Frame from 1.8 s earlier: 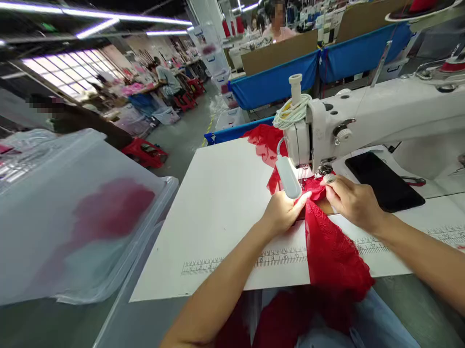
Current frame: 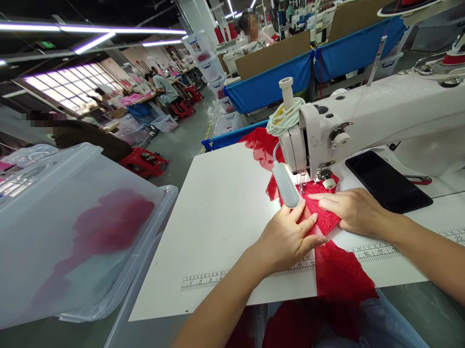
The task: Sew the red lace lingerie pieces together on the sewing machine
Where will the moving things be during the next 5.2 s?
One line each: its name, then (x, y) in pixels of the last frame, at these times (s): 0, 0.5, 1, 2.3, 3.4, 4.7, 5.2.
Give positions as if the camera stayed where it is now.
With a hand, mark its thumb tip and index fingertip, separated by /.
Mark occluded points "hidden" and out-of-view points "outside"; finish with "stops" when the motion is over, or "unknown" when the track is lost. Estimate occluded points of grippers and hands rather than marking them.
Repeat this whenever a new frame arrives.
left hand: (327, 241)/(315, 222) (326, 239)/(313, 221) (325, 235)/(312, 219) (326, 240)/(310, 207) (336, 250)/(312, 210) (333, 246)/(311, 209) (331, 240)/(309, 206)
right hand: (344, 210)/(324, 212) (340, 211)/(325, 212) (337, 208)/(321, 210) (336, 200)/(326, 207) (328, 197)/(323, 204) stops

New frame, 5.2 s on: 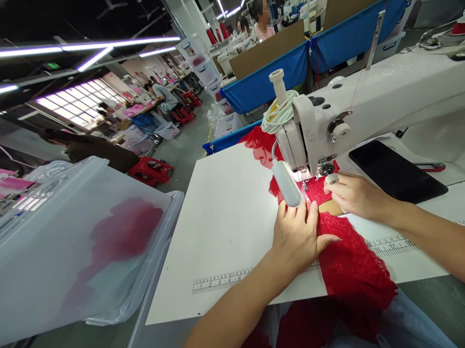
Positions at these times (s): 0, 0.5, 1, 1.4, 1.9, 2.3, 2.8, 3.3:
left hand: (339, 237)/(314, 203) (334, 229)/(310, 200) (336, 228)/(310, 194) (348, 243)/(314, 204) (343, 240)/(313, 202) (340, 234)/(313, 201) (332, 227)/(310, 197) (331, 224)/(311, 199)
right hand: (333, 188)/(330, 199) (333, 186)/(326, 195) (332, 192)/(320, 196) (329, 201)/(314, 201) (329, 200)/(315, 202) (328, 199)/(315, 200) (329, 195)/(313, 196) (330, 194)/(313, 197)

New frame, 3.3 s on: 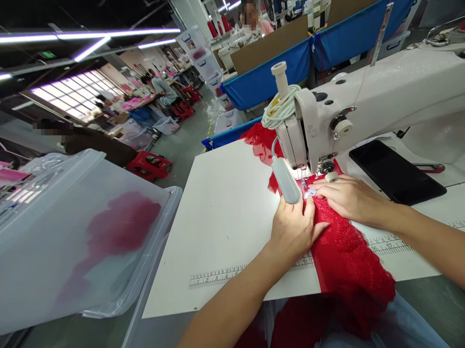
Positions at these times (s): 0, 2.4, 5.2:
red lace lingerie piece with mesh lining: (341, 235) (321, 212) (332, 236)
long red fabric lingerie piece: (295, 324) hidden outside
left hand: (330, 223)/(310, 198) (242, 145)/(242, 136) outside/(294, 346)
right hand: (329, 193)/(312, 196) (340, 184)/(312, 176) (338, 190)/(327, 191)

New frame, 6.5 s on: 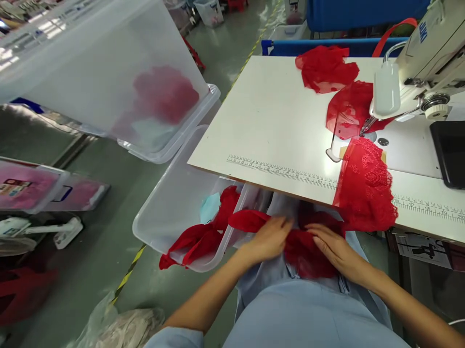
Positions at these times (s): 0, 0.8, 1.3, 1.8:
red lace lingerie piece with mesh lining: (363, 178) (363, 178) (378, 184) (384, 177)
long red fabric lingerie piece: (298, 246) (303, 234) (323, 235) (323, 235)
left hand: (284, 237)/(294, 224) (300, 219)/(301, 216) (354, 212)/(345, 202) (390, 194)/(384, 201)
right hand: (313, 238)/(302, 233) (355, 264)/(347, 270) (410, 198)/(404, 197) (416, 173)/(387, 183)

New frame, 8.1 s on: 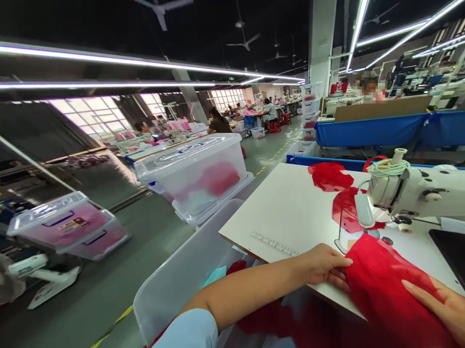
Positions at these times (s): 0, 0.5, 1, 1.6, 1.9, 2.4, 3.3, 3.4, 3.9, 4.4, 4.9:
red lace lingerie piece with mesh lining: (389, 285) (385, 287) (377, 286) (378, 286) (376, 289) (374, 291) (391, 289) (393, 291) (384, 287) stops
left hand: (353, 261)/(350, 267) (349, 266)/(345, 276) (366, 247)/(374, 253) (370, 242)/(366, 247) (369, 242)/(362, 247) (378, 249)/(365, 238) (370, 258)/(378, 263) (376, 262)/(382, 266) (360, 241)/(348, 239) (370, 252)/(361, 250) (368, 264)/(366, 241)
right hand: (399, 272)/(387, 264) (416, 276)/(396, 264) (403, 283)/(383, 259) (395, 273)/(379, 263) (389, 277)/(371, 269) (384, 275)/(365, 271) (415, 247)/(405, 243) (406, 247)/(393, 242) (380, 256)/(361, 244) (384, 258)/(362, 243) (386, 257)/(364, 243)

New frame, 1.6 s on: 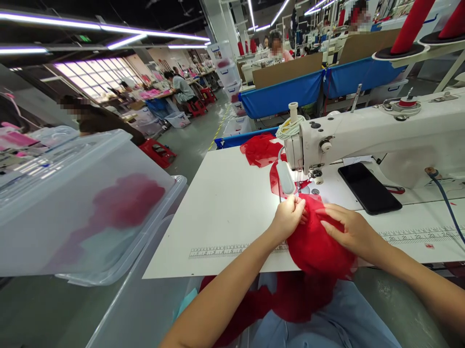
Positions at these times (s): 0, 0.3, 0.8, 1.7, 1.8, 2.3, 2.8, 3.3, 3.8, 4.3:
red lace lingerie piece with mesh lining: (315, 237) (315, 240) (314, 241) (324, 234) (325, 235) (320, 233) stops
left hand: (305, 201)/(302, 207) (304, 201)/(300, 208) (310, 205)/(301, 199) (307, 215)/(313, 216) (311, 216)/(316, 216) (297, 203)/(287, 208) (306, 209)/(301, 210) (307, 220)/(303, 200) (308, 216)/(303, 199) (308, 214)/(304, 197)
right hand: (323, 221)/(313, 217) (320, 227)/(308, 226) (318, 225)/(305, 228) (331, 192)/(325, 192) (326, 195)/(318, 195) (314, 208)/(299, 205) (317, 208)/(300, 204) (318, 207)/(301, 203) (318, 205)/(301, 200) (317, 202)/(301, 197)

